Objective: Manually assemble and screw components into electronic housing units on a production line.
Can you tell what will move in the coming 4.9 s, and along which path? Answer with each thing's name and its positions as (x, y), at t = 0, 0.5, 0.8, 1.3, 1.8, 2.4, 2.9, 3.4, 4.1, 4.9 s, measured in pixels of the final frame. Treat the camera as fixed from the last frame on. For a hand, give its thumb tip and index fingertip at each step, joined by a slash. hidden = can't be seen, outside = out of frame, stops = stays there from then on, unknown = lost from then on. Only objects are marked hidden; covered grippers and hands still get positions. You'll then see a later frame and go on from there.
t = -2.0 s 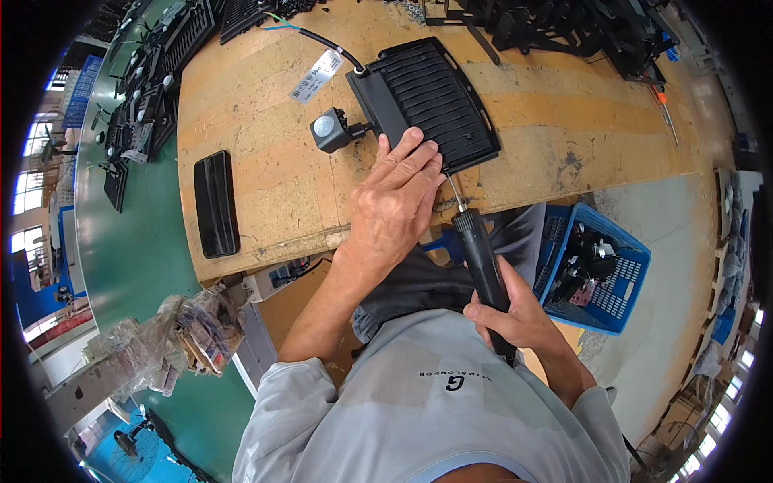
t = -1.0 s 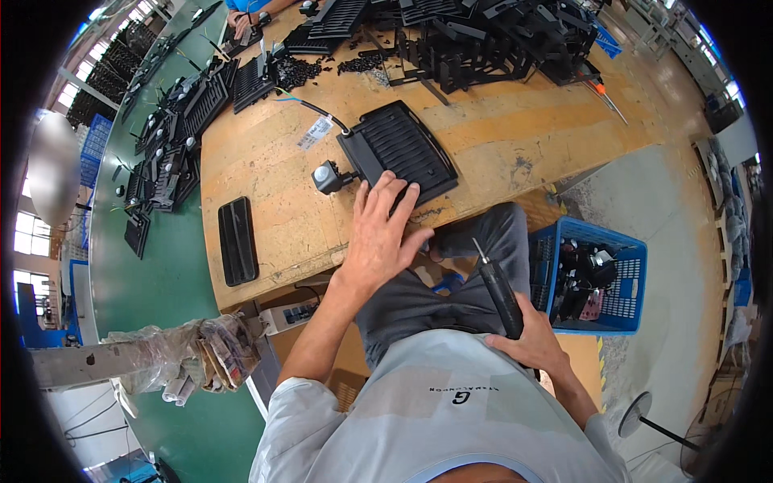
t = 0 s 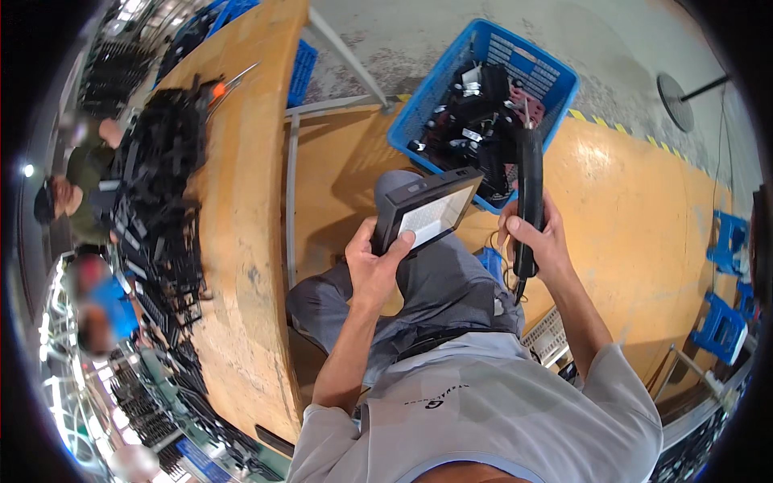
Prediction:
black electric screwdriver: (529, 193) (541, 247) (551, 264) (529, 249) (452, 211) (419, 229) (424, 222) (417, 229) (421, 231) (414, 231)
black floodlight housing with sensor: (429, 211) (466, 125) (486, 110) (465, 89) hidden hidden hidden hidden hidden hidden
black floodlight housing with sensor: (192, 368) (192, 368) (192, 368) (192, 368) (192, 368) (186, 369) (155, 364) (207, 377) (236, 363) (236, 363)
left hand: (410, 236)/(399, 224) (465, 131)/(466, 115) (485, 122)/(491, 120) (467, 108)/(471, 96) (343, 241)/(334, 230) (198, 367)/(192, 370) (160, 376)/(163, 377) (205, 397)/(203, 398) (173, 278)/(167, 266) (124, 349)/(115, 346)
right hand: (505, 223)/(514, 188) (528, 249)/(532, 245) (541, 260)/(545, 269) (514, 254)/(524, 251) (455, 242)/(453, 206) (425, 252)/(422, 230) (432, 245)/(432, 227) (418, 248)/(423, 232) (420, 253)/(425, 237) (412, 245)/(416, 233)

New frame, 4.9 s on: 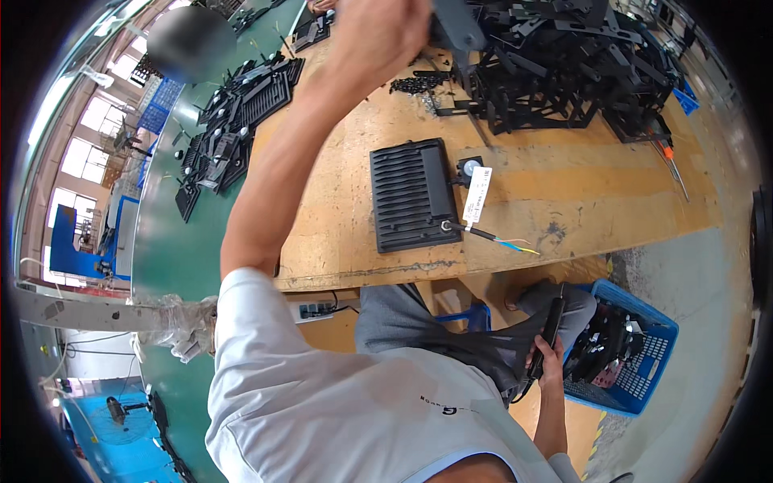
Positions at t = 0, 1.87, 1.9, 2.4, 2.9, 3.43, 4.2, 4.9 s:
black electric screwdriver: (547, 334) (497, 354) (492, 349) (444, 306) (442, 312) (457, 315) (475, 338) (467, 325)
black U-shaped metal bracket: (457, 24) (370, 193) (370, 193) (370, 193) (370, 193) (370, 193) (370, 193) (372, 185)
small black screw: hidden hidden hidden (399, 231) (402, 240) (432, 233) (455, 263) (443, 247)
left hand: (420, 1)/outside (368, 128)/(373, 126) (371, 142)/(376, 140) (390, 231)/(398, 223) (401, 237)/(407, 235) (404, 98)/(404, 91) (402, 135)/(404, 131) (426, 224)/(427, 220)
right hand: (537, 337)/(543, 335) (474, 393)/(490, 358) (469, 388)/(485, 352) (427, 352)/(444, 316) (424, 356)/(438, 321) (431, 356)/(451, 318) (452, 378)/(471, 347) (445, 359)/(465, 342)

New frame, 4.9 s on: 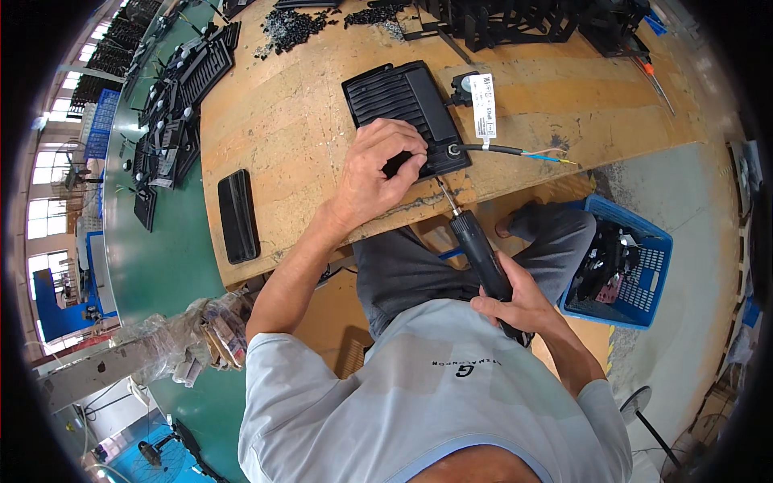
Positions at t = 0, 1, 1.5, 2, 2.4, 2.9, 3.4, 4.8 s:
black electric screwdriver: (483, 261) (472, 251) (471, 251) (468, 248) (464, 248) (465, 258) (464, 260) (479, 254)
black U-shaped metal bracket: (353, 118) (341, 125) (342, 124) (339, 128) (339, 127) (359, 120) (355, 127) (350, 125)
small black screw: (438, 180) (431, 170) (430, 169) (431, 169) (425, 169) (436, 177) (433, 175) (444, 166)
left hand: (417, 157)/(418, 152) (416, 164)/(419, 159) (418, 164)/(421, 157) (415, 171)/(420, 161) (413, 176)/(413, 164) (418, 186)/(428, 173) (418, 181)/(420, 173) (416, 183)/(421, 164)
right hand: (470, 303)/(484, 279) (457, 298)/(467, 262) (457, 298)/(468, 262) (455, 295)/(464, 262) (450, 294)/(457, 258) (449, 302)/(456, 271) (448, 303)/(454, 272) (461, 294)/(467, 258)

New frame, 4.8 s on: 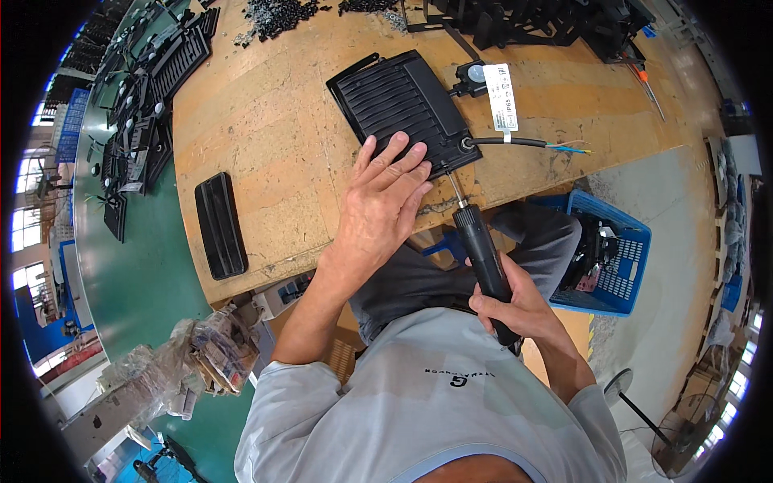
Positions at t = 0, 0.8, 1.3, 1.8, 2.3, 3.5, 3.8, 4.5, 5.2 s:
black electric screwdriver: (484, 260) (482, 242) (516, 287) (538, 263) (531, 256) (468, 265) (476, 267) (488, 248) (509, 233)
black floodlight housing with sensor: (405, 117) (404, 118) (396, 157) (421, 123) (439, 138) stops
black U-shaped metal bracket: (350, 123) (344, 123) (363, 114) (429, 70) (490, 121) stops
small black screw: hidden hidden hidden hidden hidden (401, 178) (424, 185) (467, 173) (486, 133)
left hand: (420, 187)/(427, 167) (420, 176)/(425, 158) (332, 226)/(323, 179) (344, 137)/(344, 127) (313, 32)/(311, 32) (384, 180)/(393, 172) (410, 183)/(418, 177) (465, 167)/(466, 165) (384, 31)/(384, 23)
right hand: (469, 301)/(470, 263) (474, 289)/(485, 251) (500, 320)/(506, 285) (524, 314)/(527, 252) (514, 298)/(517, 248) (466, 324)/(463, 271) (470, 324)/(473, 274) (471, 295)/(486, 235) (487, 278)/(498, 232)

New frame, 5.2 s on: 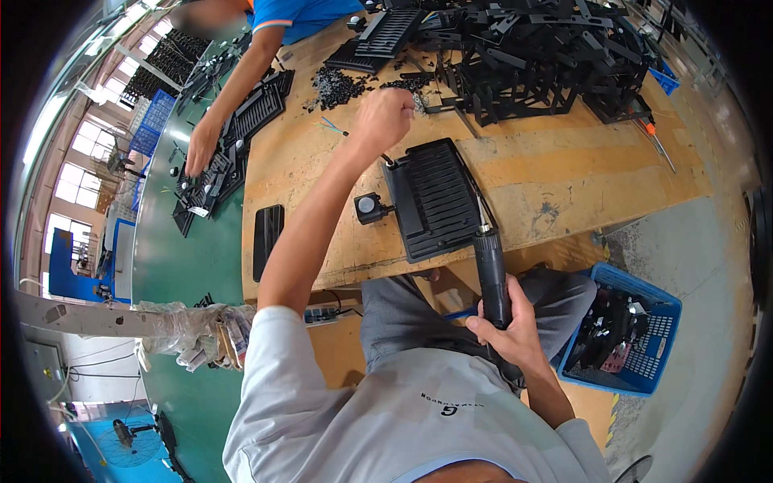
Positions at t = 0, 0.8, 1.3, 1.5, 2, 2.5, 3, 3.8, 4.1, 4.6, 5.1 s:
black electric screwdriver: (493, 284) (506, 316) (486, 326) (486, 325) (478, 319) (473, 319) (472, 312) (480, 317) (483, 317) (483, 319) (476, 329)
small black screw: (477, 197) (488, 233) (455, 256) (456, 254) (446, 247) hidden hidden (449, 247) (451, 249) stops
left hand: (410, 112)/(410, 106) (405, 76)/(400, 74) (437, 241)/(435, 237) (436, 241)/(433, 236) (439, 239)/(436, 235) (436, 243)/(434, 240) (436, 244)/(441, 238) (427, 252)/(433, 244) stops
right hand: (468, 320)/(484, 283) (484, 352)/(498, 315) (472, 364)/(482, 333) (470, 363)/(484, 335) (469, 358)/(468, 333) (461, 355)/(475, 326) (460, 352)/(472, 327) (465, 355)/(476, 323) (469, 353)/(484, 314) (471, 352)/(487, 312) (452, 363)/(476, 333)

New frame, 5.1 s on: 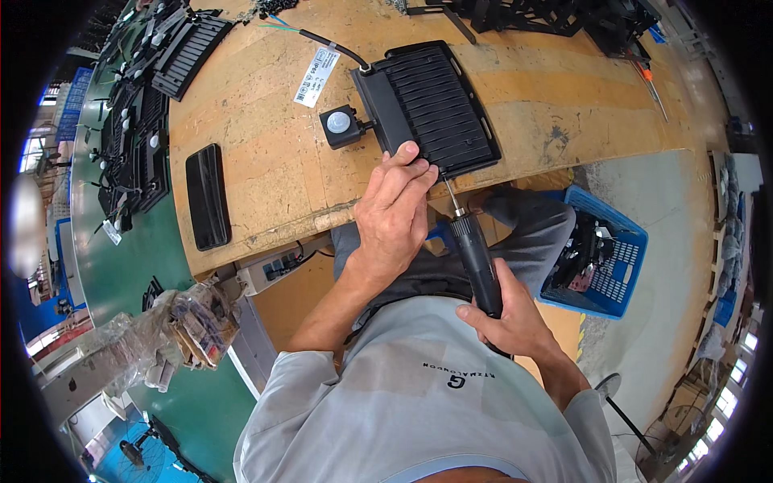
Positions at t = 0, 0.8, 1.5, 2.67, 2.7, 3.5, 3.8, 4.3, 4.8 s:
black electric screwdriver: (478, 268) (503, 304) (521, 311) (550, 283) (548, 277) (535, 249) (533, 243) stops
black floodlight housing with sensor: (425, 112) (418, 120) (623, 268) hidden hidden hidden hidden hidden hidden
black floodlight housing with sensor: (191, 54) (191, 54) (191, 54) (191, 54) (191, 54) (202, 44) (195, 50) (347, 91) (423, 97)
left hand: (422, 185)/(433, 170) (410, 201)/(409, 161) (610, 253)/(633, 260) (581, 234)/(594, 235) (574, 225)/(588, 224) (187, 51)/(171, 52) (179, 50)/(171, 62) (301, 78)/(280, 74) (433, 35)/(430, 28)
right hand: (459, 312)/(475, 271) (488, 340)/(513, 307) (509, 337)/(515, 317) (536, 304)/(545, 281) (533, 298)/(543, 277) (524, 262)/(535, 250) (521, 261)/(532, 251) stops

